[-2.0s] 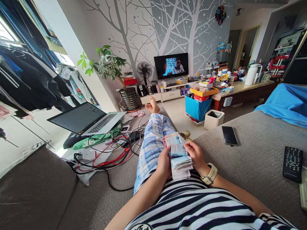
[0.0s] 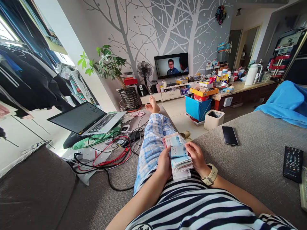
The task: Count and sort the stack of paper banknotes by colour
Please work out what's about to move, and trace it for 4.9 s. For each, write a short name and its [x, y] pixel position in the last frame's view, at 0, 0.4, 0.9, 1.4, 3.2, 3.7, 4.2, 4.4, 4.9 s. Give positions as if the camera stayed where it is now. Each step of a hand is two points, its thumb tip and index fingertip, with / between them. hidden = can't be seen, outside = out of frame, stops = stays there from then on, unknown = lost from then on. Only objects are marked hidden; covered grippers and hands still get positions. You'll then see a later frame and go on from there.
left hand: [172, 146]/[176, 143] [171, 146]/[176, 144] [171, 146]/[176, 145] [171, 146]/[176, 143] [171, 146]/[175, 144] [176, 149]/[173, 151] [173, 146]/[175, 145] stops

